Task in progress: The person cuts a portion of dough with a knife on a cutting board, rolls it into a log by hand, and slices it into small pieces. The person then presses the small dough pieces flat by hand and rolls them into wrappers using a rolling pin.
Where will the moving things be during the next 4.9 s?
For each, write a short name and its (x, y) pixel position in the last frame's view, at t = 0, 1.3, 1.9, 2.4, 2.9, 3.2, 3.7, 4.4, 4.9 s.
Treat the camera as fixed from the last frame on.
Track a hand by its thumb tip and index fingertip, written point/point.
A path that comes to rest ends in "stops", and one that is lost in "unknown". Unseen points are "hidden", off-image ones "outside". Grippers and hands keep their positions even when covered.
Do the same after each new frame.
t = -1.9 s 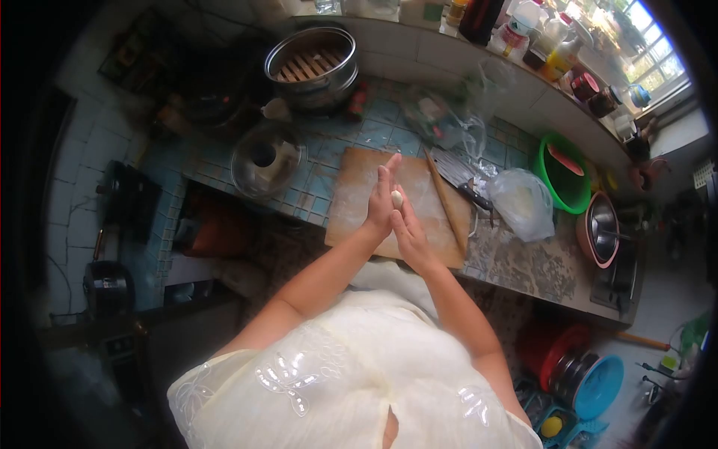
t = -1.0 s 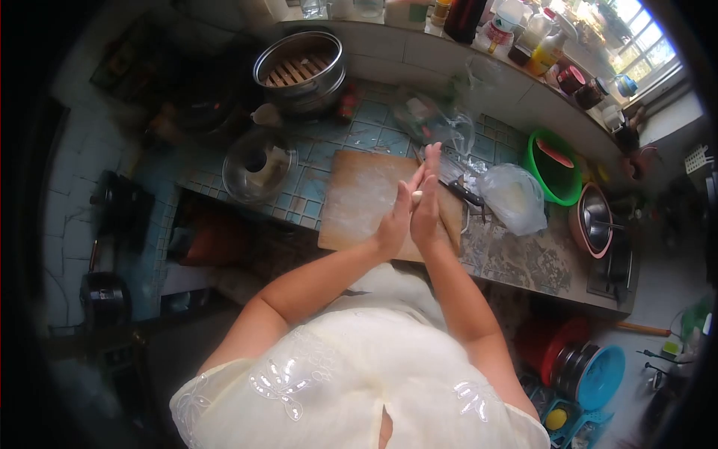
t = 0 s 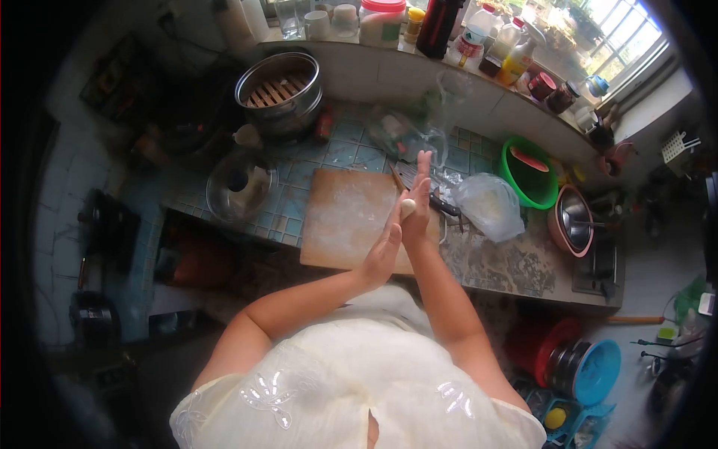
white dough log: (407, 208) (353, 212) (390, 202) (402, 227) (396, 213) (393, 232) (387, 223) (392, 241) (395, 230)
left hand: (393, 226)/(405, 193) (331, 168)/(350, 159) (373, 184)/(396, 188) (397, 241)/(387, 234) (397, 234)/(395, 225) (389, 239)/(386, 229) (394, 232)/(390, 233) (394, 252)/(389, 240) (392, 242)/(390, 225)
right hand: (434, 179)/(424, 155) (373, 231)/(361, 194) (396, 198)/(399, 178) (426, 187)/(416, 208) (430, 188)/(398, 187) (434, 194)/(416, 213) (418, 201)/(405, 198) (422, 204)/(413, 225) (420, 204)/(406, 224)

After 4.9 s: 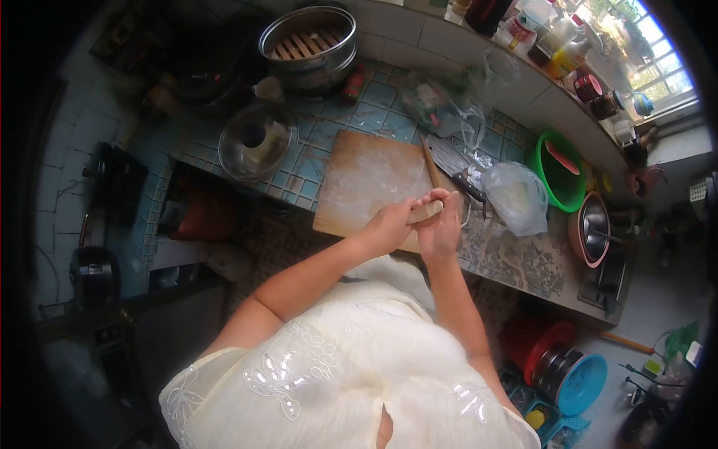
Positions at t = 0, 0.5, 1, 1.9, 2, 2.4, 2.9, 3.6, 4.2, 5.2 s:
white dough log: (424, 212) (418, 225) (411, 221) (401, 216) (381, 212) (369, 191) (379, 168) (376, 179) (378, 172) (373, 191)
cleaver with dark handle: (454, 167) (454, 167) (454, 167) (454, 167) (454, 167) (454, 167) (454, 167) (454, 167) (454, 167) (410, 198)
wooden rolling pin: (435, 180) (435, 180) (435, 180) (435, 180) (435, 180) (435, 180) (429, 161) (481, 193) (522, 196) (514, 187)
left hand: (417, 223)/(418, 205) (419, 230)/(413, 219) (419, 226)/(418, 217) (396, 229)/(394, 218) (383, 216)/(382, 209) (355, 197)/(355, 182) (389, 183)/(388, 154) (401, 201)/(397, 168) (400, 187)/(396, 154) (378, 199)/(375, 170)
right hand: (456, 190)/(438, 209) (455, 190)/(437, 208) (457, 189)/(442, 191) (424, 199)/(421, 196) (403, 202)/(402, 197) (390, 201)/(394, 188) (414, 190)/(421, 171) (481, 239)/(491, 223) (521, 217)/(529, 204) (415, 224)/(422, 218)

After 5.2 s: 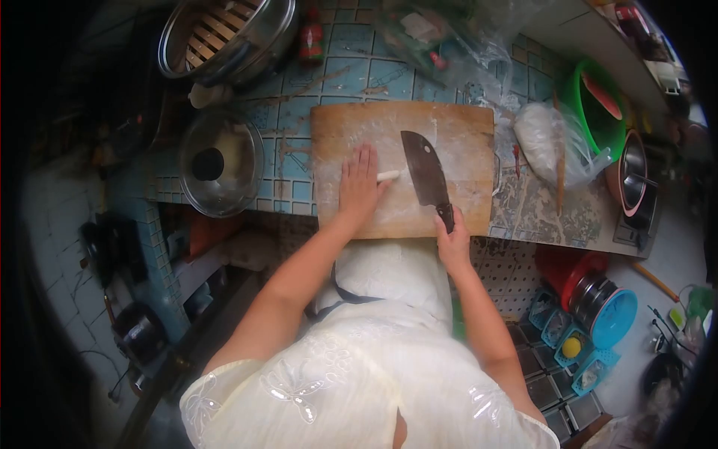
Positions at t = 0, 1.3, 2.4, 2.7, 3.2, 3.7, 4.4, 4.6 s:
white dough log: (378, 177) (394, 182) (381, 178) (381, 180) (401, 182) (397, 177) (387, 178) (391, 184)
cleaver with dark handle: (427, 176) (408, 182) (393, 181) (409, 172) (416, 197) (411, 171) (394, 180) (408, 176)
left hand: (387, 184)/(374, 149) (391, 194)/(399, 180) (383, 184)/(383, 177) (377, 189)/(377, 179) (396, 193)/(400, 185) (391, 186)/(392, 178) (386, 189)/(387, 179) (387, 194)/(391, 185)
right hand: (439, 215)/(446, 202) (419, 219)/(423, 205) (406, 218)/(410, 208) (417, 207)/(424, 196) (421, 223)/(427, 210) (418, 209)/(425, 197) (407, 215)/(413, 203) (417, 211)/(424, 202)

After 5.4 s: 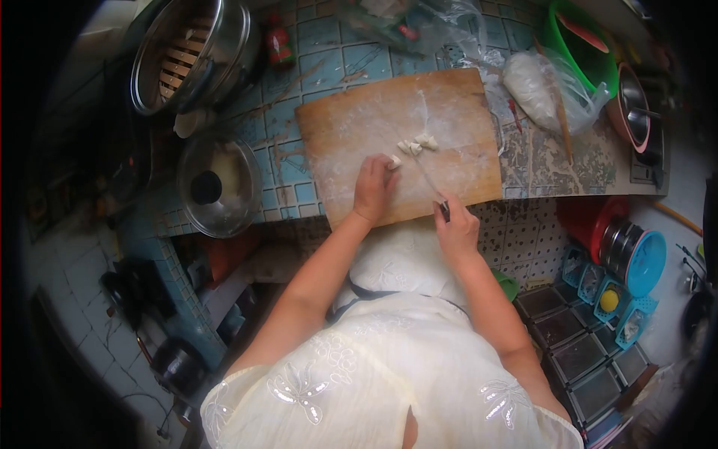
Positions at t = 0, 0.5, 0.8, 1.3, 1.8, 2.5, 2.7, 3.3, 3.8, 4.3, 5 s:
cleaver with dark handle: (427, 180) (460, 92) stops
wooden rolling pin: (559, 107) (559, 107) (556, 93) (539, 87) (503, 107) (505, 120) stops
small dough piece: (432, 144) (432, 144) (432, 144) (432, 144) (432, 144) (393, 129) (416, 155) stops
small dough piece: hidden (378, 140) (385, 136) (380, 134) (388, 137) (365, 154) (382, 156) (403, 161) stops
left hand: (393, 174)/(392, 164) (377, 147)/(380, 136) (385, 144)/(387, 133) (382, 140)/(380, 128) (389, 144)/(388, 133) (369, 158)/(364, 148) (389, 167)/(391, 156) (404, 171)/(407, 163) stops
right hand: (436, 206)/(441, 189) (473, 129)/(473, 108) (562, 129)/(571, 122) (541, 128)/(553, 113) (511, 148)/(518, 130) (404, 140)/(400, 122) (489, 121)/(490, 106) (572, 107)/(573, 103) (563, 109)/(568, 103) (564, 112)/(574, 101) (569, 82)/(573, 87)

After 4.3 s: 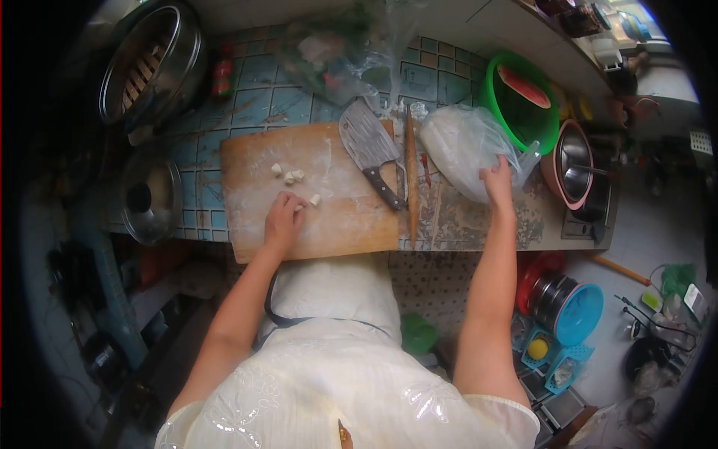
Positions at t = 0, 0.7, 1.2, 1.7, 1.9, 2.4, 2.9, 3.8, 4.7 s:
small dough piece: (300, 207) (299, 206) (300, 207) (299, 207) (299, 207) (271, 214) (284, 197) (285, 204) hidden
left hand: (301, 214)/(302, 206) (300, 212)/(301, 205) (301, 213)/(302, 205) (299, 213)/(301, 204) (299, 213)/(301, 205) (276, 219)/(273, 210) (281, 210)/(277, 194) (288, 216)/(288, 204) (297, 221)/(287, 201)
right hand: (479, 168)/(495, 157) (492, 138)/(497, 143) (466, 143)/(472, 145) (511, 159)/(507, 149) (487, 160)/(475, 152) (475, 149)/(475, 143) (381, 190)/(379, 179) (300, 180)/(295, 173) (310, 176)/(319, 155)

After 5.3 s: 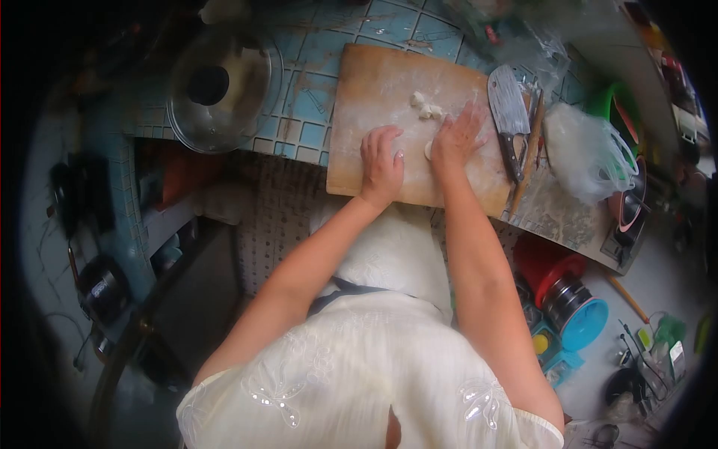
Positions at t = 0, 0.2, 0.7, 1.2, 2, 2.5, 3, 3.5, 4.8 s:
small dough piece: (431, 150) (439, 148) (439, 148) (445, 145) (392, 129) (355, 121) stops
small dough piece: hidden (454, 139) (473, 139) (472, 135) (456, 135) (458, 131) (459, 137) (459, 142) hidden
left hand: (398, 155)/(399, 131) (377, 152)/(379, 131) (389, 161)/(395, 142) (432, 160)/(439, 139) (379, 132)/(381, 115) (452, 147)/(463, 131) (382, 151)/(385, 129) (359, 150)/(360, 130) (430, 136)/(437, 124)
right hand: (448, 120)/(470, 104) (451, 145)/(460, 135) (451, 158)/(462, 141) (478, 135)/(492, 119) (455, 144)/(459, 130) (473, 150)/(482, 128) (459, 110)/(476, 91) (455, 145)/(464, 134) (467, 118)/(467, 103)

